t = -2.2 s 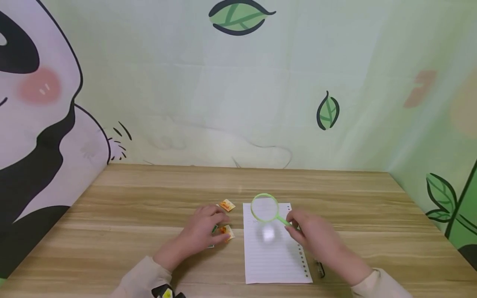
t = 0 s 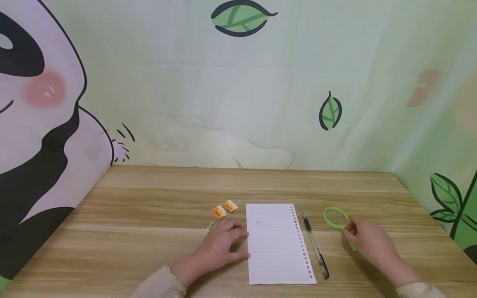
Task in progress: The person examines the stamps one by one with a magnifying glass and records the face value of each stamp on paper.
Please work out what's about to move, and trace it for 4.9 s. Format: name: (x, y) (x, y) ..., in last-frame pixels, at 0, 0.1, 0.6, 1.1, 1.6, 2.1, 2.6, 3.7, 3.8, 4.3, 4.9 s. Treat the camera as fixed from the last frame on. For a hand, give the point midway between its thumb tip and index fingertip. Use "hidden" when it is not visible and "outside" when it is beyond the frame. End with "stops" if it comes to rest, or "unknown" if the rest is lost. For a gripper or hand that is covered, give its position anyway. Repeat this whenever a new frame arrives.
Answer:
black and clear pen: (315, 246) (315, 246) (315, 246) (317, 248) (317, 243) (310, 225) (304, 215) (312, 206) (310, 205) (302, 213) (296, 214)
right hand: (333, 227) (328, 225) (301, 224) (294, 222) (297, 220) (300, 211) (293, 209) (279, 196) (276, 196) (268, 204) (265, 209)

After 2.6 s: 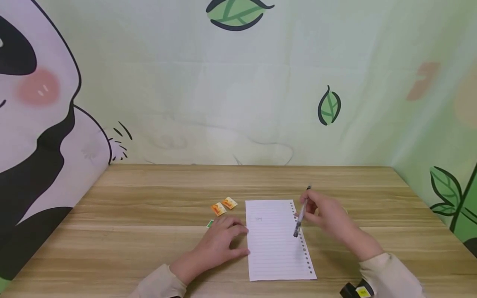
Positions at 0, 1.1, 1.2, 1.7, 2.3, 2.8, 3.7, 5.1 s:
black and clear pen: (302, 213) (308, 204) (307, 203) (300, 211) stops
right hand: (293, 205) (278, 192) (276, 193) (268, 201) (265, 206) (267, 209) (268, 211) (272, 211)

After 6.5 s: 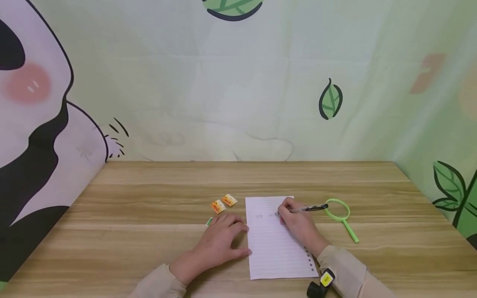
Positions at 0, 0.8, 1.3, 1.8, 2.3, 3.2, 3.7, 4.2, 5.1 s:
right hand: (274, 207) (275, 206) (275, 207) (276, 206) (276, 206) (275, 206) (274, 206) (275, 204) (279, 195)

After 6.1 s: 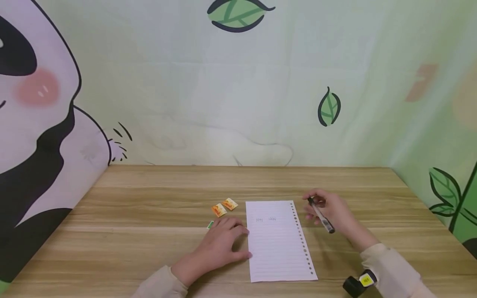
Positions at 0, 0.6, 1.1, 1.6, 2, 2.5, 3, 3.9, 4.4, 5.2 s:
black and clear pen: (320, 215) (315, 224) (322, 221) (325, 223) (322, 229) (318, 234) (318, 236) (323, 241) stops
right hand: (296, 200) (308, 194) (308, 192) (310, 191) (305, 203) (302, 207) (300, 211) (309, 207) (327, 210) (334, 226)

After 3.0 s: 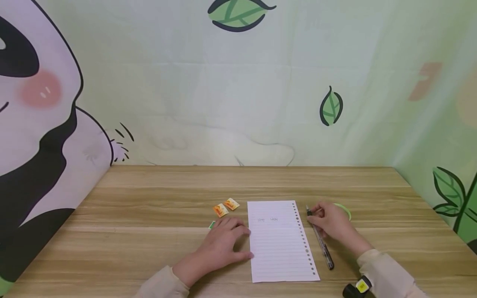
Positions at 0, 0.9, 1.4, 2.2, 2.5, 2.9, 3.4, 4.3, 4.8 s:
green magnifying glass: (342, 211) (342, 211) (342, 211) (342, 211) (340, 216) (340, 216) (332, 204) (265, 199) (235, 216)
left hand: (248, 236) (247, 234) (231, 220) (215, 219) stops
right hand: (301, 211) (311, 207) (329, 211) (336, 226) (336, 227) (339, 227) (335, 215) (279, 205) (255, 215)

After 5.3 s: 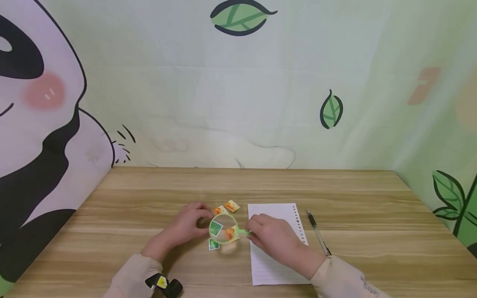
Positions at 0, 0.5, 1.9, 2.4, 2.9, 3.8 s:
green magnifying glass: (224, 228) (220, 232) (229, 220) (248, 203) (286, 190) (335, 209)
left hand: (213, 219) (213, 220) (214, 219) (224, 219) (236, 223) (251, 240)
right hand: (246, 227) (241, 230) (249, 223) (266, 212) (295, 206) (335, 225)

